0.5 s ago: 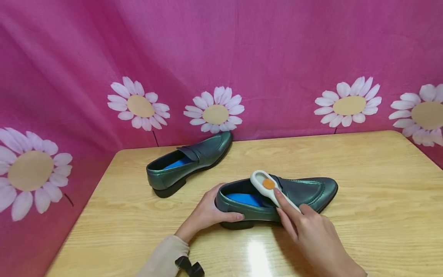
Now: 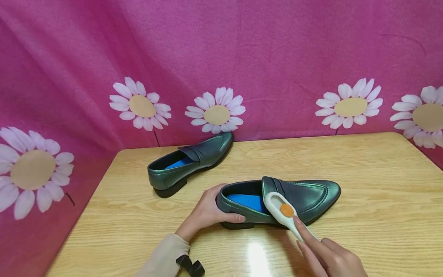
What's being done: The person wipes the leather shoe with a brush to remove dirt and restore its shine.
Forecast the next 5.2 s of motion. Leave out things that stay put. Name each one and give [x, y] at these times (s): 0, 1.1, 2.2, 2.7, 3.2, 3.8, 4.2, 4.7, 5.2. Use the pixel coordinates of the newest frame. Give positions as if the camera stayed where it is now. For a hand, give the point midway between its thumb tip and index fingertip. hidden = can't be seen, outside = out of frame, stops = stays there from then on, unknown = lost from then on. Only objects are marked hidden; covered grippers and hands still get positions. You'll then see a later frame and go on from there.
dark green leather loafer: [278, 203] [277, 204] [269, 209] [271, 214] [271, 215] [271, 216] [272, 215] [273, 216] [276, 216]
white shoe brush with orange button: [291, 215] [344, 201] [348, 196] [320, 206] [298, 220] [299, 224] [294, 206] [283, 208] [282, 231]
left hand: [243, 198] [236, 182] [224, 243] [224, 252] [224, 253] [222, 250] [221, 247] stops
right hand: [294, 225] [351, 204] [349, 209] [322, 219] [306, 234] [304, 240] [297, 222] [290, 227] [283, 243]

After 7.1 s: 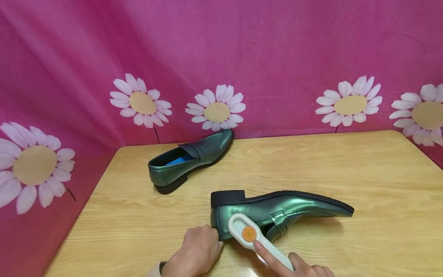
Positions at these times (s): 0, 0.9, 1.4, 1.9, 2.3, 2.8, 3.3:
dark green leather loafer: [276, 212] [275, 207] [275, 207] [275, 207] [275, 206] [276, 208] [276, 196]
white shoe brush with orange button: [256, 240] [229, 228] [230, 244] [229, 238] [228, 224] [244, 246] [265, 244]
right hand: [254, 255] [230, 249] [231, 259] [231, 258] [232, 251] [244, 267] [267, 262]

